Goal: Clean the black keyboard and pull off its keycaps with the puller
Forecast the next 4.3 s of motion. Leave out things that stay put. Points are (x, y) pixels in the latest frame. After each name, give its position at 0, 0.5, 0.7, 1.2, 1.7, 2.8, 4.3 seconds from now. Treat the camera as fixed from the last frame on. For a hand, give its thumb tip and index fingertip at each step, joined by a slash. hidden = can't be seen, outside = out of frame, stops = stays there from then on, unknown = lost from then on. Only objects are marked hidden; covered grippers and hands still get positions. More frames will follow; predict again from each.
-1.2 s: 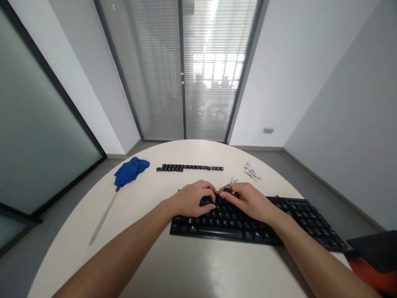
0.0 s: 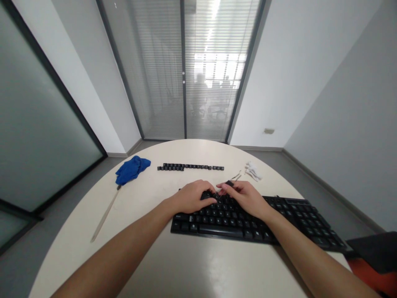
black keycap: hidden (216, 197) (216, 196) (218, 195) (203, 178) (188, 169) (187, 169)
left hand: (215, 201)/(216, 194) (214, 199)/(217, 192) (215, 199)/(221, 196) (216, 203)/(221, 200) (203, 181)/(205, 179) (188, 171)/(189, 169) (220, 205)/(223, 188)
right hand: (221, 186)/(219, 194) (220, 186)/(219, 196) (221, 184)/(218, 192) (222, 186)/(214, 187) (222, 185)/(216, 185) (222, 186)/(216, 187) (228, 185)/(227, 193)

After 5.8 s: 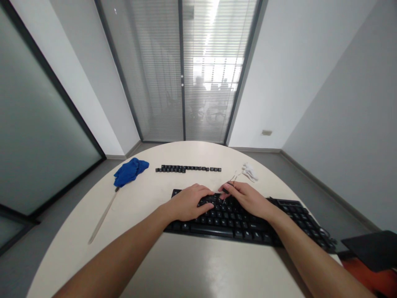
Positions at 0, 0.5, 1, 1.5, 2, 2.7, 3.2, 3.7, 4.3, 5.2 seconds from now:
black keycap: hidden (212, 198) (212, 199) (213, 197) (204, 182) (195, 164) (189, 170) stops
left hand: (214, 206)/(218, 196) (210, 200)/(212, 196) (210, 203)/(213, 196) (213, 203)/(216, 200) (205, 184)/(207, 181) (195, 165)/(195, 162) (190, 172)/(191, 170) (188, 172)/(189, 170) (188, 173)/(188, 170) (209, 198)/(211, 194)
right hand: (224, 185)/(221, 195) (220, 186)/(211, 187) (218, 187)/(210, 191) (218, 186)/(211, 191) (219, 184)/(215, 188) (218, 184)/(215, 191) (218, 185)/(215, 192) (218, 185)/(216, 194) (218, 185)/(215, 193) (226, 183)/(230, 194)

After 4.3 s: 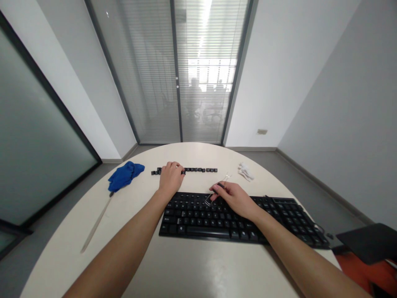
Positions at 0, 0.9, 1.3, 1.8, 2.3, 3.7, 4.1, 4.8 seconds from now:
black keyboard: (238, 219) (237, 220) (230, 220) stops
wire keycap puller: (218, 187) (229, 184) (221, 188) (220, 191) (219, 187) stops
left hand: (184, 174)/(184, 172) (206, 200)/(208, 195) (195, 201)/(202, 196) (206, 204)/(208, 202) (210, 206)/(209, 202) (208, 202)/(208, 195) (209, 204)/(210, 193) (210, 201)/(213, 198)
right hand: (213, 185)/(211, 194) (222, 183)/(226, 195) (214, 192)/(215, 199) (213, 195)/(213, 202) (214, 189)/(213, 200) (217, 185)/(209, 185) stops

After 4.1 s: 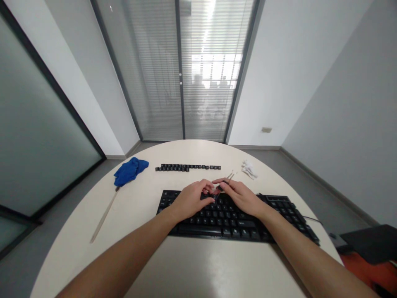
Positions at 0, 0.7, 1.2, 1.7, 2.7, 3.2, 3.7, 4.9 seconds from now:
black keycap: (213, 195) (216, 196) (217, 200) (207, 181) (193, 168) stops
left hand: (213, 200)/(214, 189) (215, 197)/(218, 194) (218, 203)/(219, 198) (206, 184)/(207, 181) (194, 171)/(194, 168) (192, 171)/(193, 169) (192, 171)/(192, 168) (212, 197)/(211, 193)
right hand: (221, 183)/(212, 182) (221, 183)/(214, 184) (219, 184)/(219, 193) (219, 183)/(218, 192) (219, 183)/(218, 192) (219, 184)/(218, 193) (219, 184)/(218, 192) (224, 186)/(224, 194)

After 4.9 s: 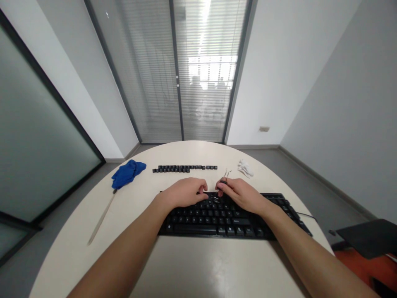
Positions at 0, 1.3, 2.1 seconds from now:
wire keycap puller: (223, 182) (226, 179) (228, 175)
black keycap: (216, 200) (215, 192) (217, 192)
left hand: (207, 196)/(206, 193) (215, 195)/(214, 189) (217, 194)/(217, 191)
right hand: (218, 185)/(219, 194) (220, 179)/(216, 187) (222, 176)/(214, 173)

